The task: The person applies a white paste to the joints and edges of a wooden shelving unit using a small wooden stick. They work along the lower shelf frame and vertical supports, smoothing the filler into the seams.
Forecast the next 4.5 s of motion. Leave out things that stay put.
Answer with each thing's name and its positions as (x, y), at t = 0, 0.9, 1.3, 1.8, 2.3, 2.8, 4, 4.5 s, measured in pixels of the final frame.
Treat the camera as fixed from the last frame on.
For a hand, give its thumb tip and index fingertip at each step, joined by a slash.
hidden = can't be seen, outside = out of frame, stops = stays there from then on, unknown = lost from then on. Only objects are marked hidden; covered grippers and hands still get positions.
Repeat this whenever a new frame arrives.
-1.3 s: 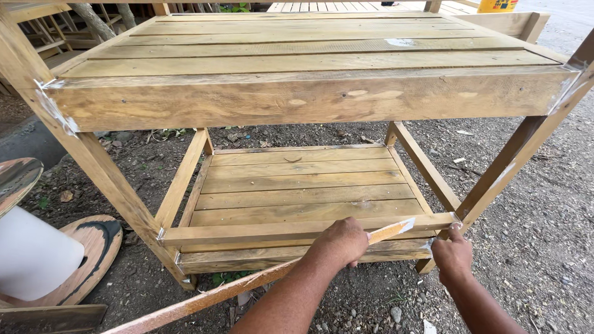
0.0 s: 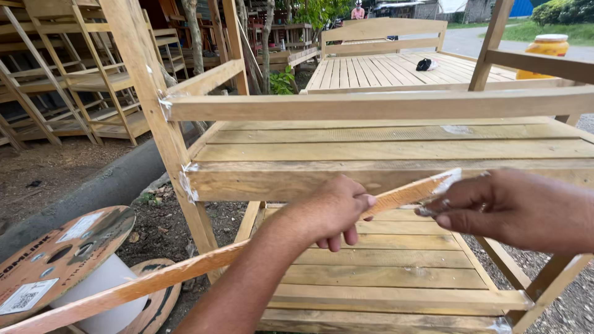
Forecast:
long thin wooden stick: (223, 257) (161, 72) outside outside hidden hidden outside outside
left hand: (370, 198)/(367, 213) (335, 8)/(331, 35) outside outside unknown
right hand: (441, 224)/(434, 224) outside outside outside unknown

